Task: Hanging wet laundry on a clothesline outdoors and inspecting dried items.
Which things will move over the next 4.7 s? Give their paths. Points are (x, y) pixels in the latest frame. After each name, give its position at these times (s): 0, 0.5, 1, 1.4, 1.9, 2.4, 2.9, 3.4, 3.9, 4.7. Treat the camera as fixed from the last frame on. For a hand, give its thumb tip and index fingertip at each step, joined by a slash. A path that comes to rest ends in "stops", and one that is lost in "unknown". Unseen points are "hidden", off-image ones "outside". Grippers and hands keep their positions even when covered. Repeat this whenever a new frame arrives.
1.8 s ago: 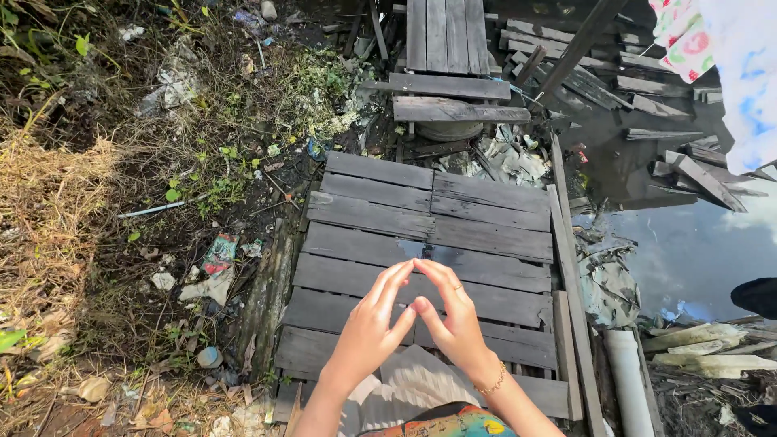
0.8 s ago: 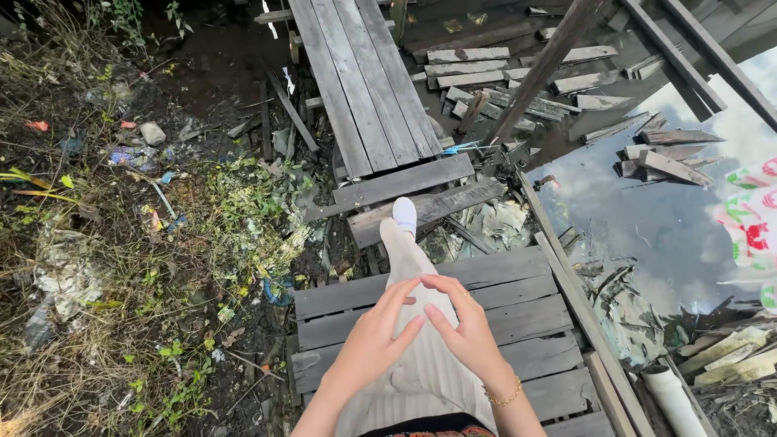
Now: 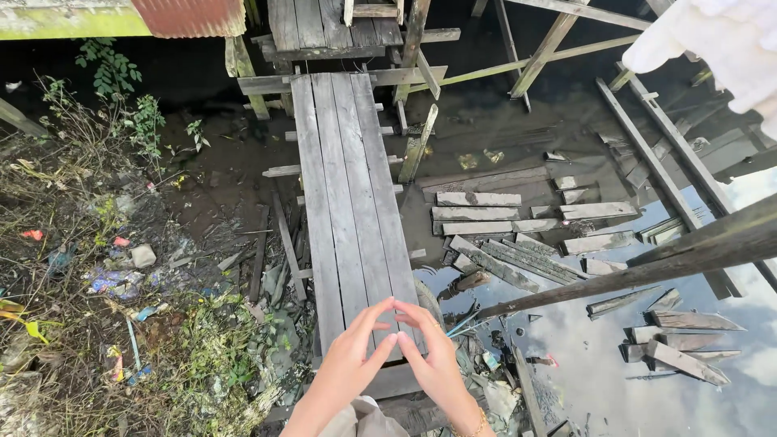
left hand: (395, 339)/(392, 300) (363, 113)/(367, 100) outside outside outside outside outside outside outside outside
right hand: (400, 336)/(398, 304) (374, 128)/(369, 111) outside outside outside outside outside outside outside outside

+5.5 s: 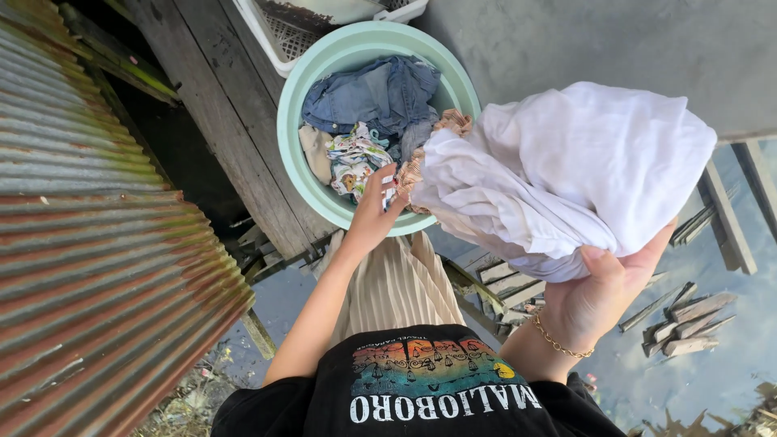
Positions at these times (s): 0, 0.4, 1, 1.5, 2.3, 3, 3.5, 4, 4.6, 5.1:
white garment: (571, 176) (598, 311) outside outside outside outside outside outside outside outside
left hand: (407, 197)/(396, 167) (491, 306)/(524, 222) outside outside outside outside outside outside outside outside
right hand: (592, 245)/(659, 184) (627, 380)/(674, 351) outside outside outside outside outside outside outside outside

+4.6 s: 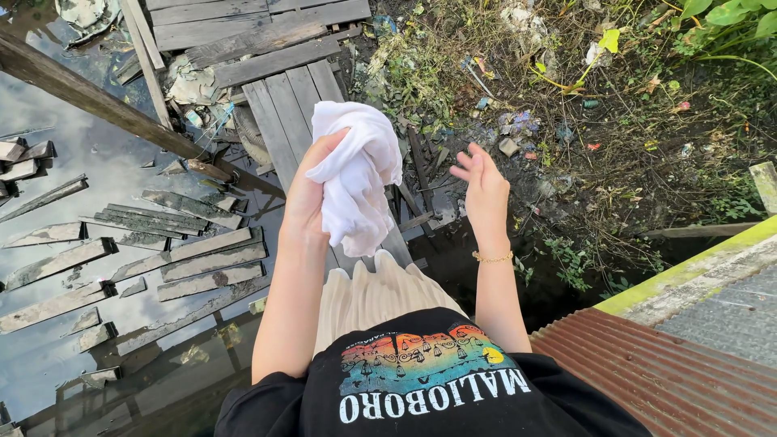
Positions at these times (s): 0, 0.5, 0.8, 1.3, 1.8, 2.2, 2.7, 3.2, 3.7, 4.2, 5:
white garment: (357, 174) (345, 156) (311, 112) (295, 39) outside outside outside outside outside outside outside
left hand: (341, 133)/(359, 126) (317, 113)/(323, 90) (234, 59)/(216, 26) (230, 14)/outside (231, 14)/outside outside outside outside outside outside outside
right hand: (475, 154)/(472, 143) (385, 184)/(379, 151) (389, 133)/(404, 137) (364, 35)/(361, 42) outside outside outside outside outside outside outside

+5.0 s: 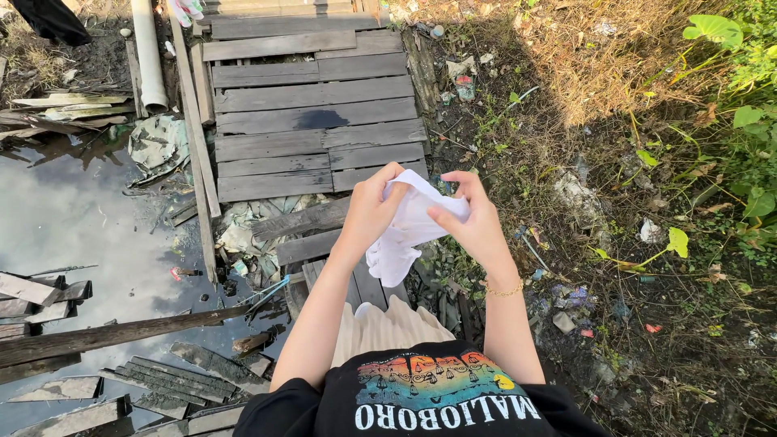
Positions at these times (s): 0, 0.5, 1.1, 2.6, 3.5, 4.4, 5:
white garment: (408, 225) (409, 235) (427, 229) (416, 233) (405, 232) (402, 226) (419, 222)
left hand: (407, 183)/(406, 184) (403, 213)/(396, 202) (403, 207)/(403, 196) (378, 211)/(386, 194) (363, 203)/(365, 188) (373, 192)/(374, 182) (393, 220)/(382, 201)
right hand: (441, 200)/(449, 181) (438, 207)/(425, 196) (462, 200)/(449, 185) (439, 208)/(453, 208) (444, 204)/(448, 197) (432, 212)/(432, 187) (459, 194)/(445, 194)

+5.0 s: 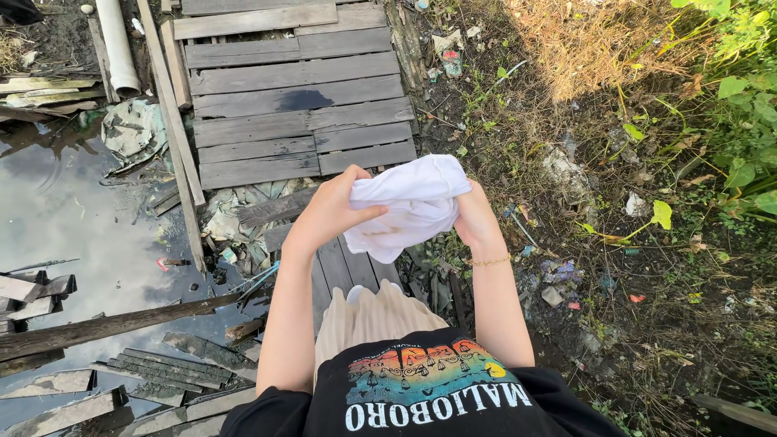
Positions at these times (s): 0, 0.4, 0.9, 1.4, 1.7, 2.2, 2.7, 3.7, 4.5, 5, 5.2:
white garment: (407, 205) (389, 216) (401, 210) (404, 208) (389, 208) (376, 210) (405, 218) (436, 195) (434, 203) (406, 220) (403, 213)
left hand: (380, 204)/(368, 185) (355, 176)/(361, 169) (372, 216)/(381, 204) (399, 210)/(406, 183) (392, 191)/(398, 180) (365, 182)/(372, 180) (334, 170)/(333, 191) (420, 237)/(406, 233) (362, 207)/(377, 207) (350, 193)/(353, 175) (341, 191)/(344, 170)
right hand: (447, 174)/(433, 175) (415, 224)/(410, 208) (443, 177)/(424, 168) (429, 175)/(423, 163) (443, 198)/(441, 193) (425, 215)/(416, 202) (495, 188)/(481, 184) (493, 177)/(484, 153) (516, 162)/(507, 149) (481, 176)/(476, 171) (480, 175)/(468, 170)

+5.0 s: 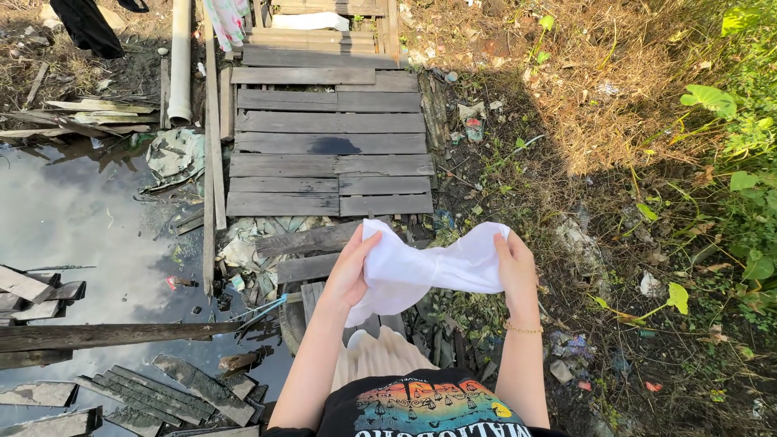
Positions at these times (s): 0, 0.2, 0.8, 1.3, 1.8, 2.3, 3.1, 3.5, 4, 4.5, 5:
white garment: (425, 267) (423, 259) (390, 268) (392, 256) (401, 259) (384, 279) (433, 265) (430, 253) (410, 252) (397, 252) (386, 255)
left hand: (377, 234)/(381, 218) (371, 231)/(375, 213) (349, 231)/(360, 225) (326, 230)/(339, 228) (345, 231)/(354, 224) (387, 239)/(396, 240) (415, 289)/(406, 265) (382, 266)/(377, 259) (390, 244)/(385, 236) (397, 215)/(408, 211) (400, 228)/(398, 202)
right hand: (499, 235)/(495, 229) (498, 234)/(487, 228) (451, 248)/(437, 246) (486, 228)/(467, 225) (476, 236)/(479, 234) (414, 260)/(413, 237) (468, 224)/(468, 220) (493, 216)/(494, 210) (460, 208)/(460, 202) (429, 231)/(432, 214) (422, 240)/(421, 240)

